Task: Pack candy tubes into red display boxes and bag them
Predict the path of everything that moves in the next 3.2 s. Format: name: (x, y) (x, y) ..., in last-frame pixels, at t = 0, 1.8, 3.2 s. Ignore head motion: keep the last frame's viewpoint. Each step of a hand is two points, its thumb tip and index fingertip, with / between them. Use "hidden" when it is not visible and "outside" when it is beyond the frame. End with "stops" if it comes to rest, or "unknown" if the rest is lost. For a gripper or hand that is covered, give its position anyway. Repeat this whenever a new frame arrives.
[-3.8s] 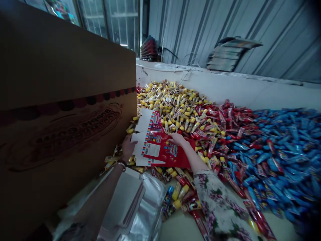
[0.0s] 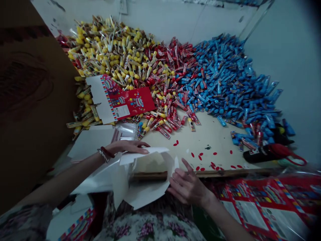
red display box with white bottom and striped trim: (144, 175) (152, 176) (174, 133)
right hand: (170, 184)/(169, 180) (151, 195)/(145, 177) (224, 149)/(221, 144)

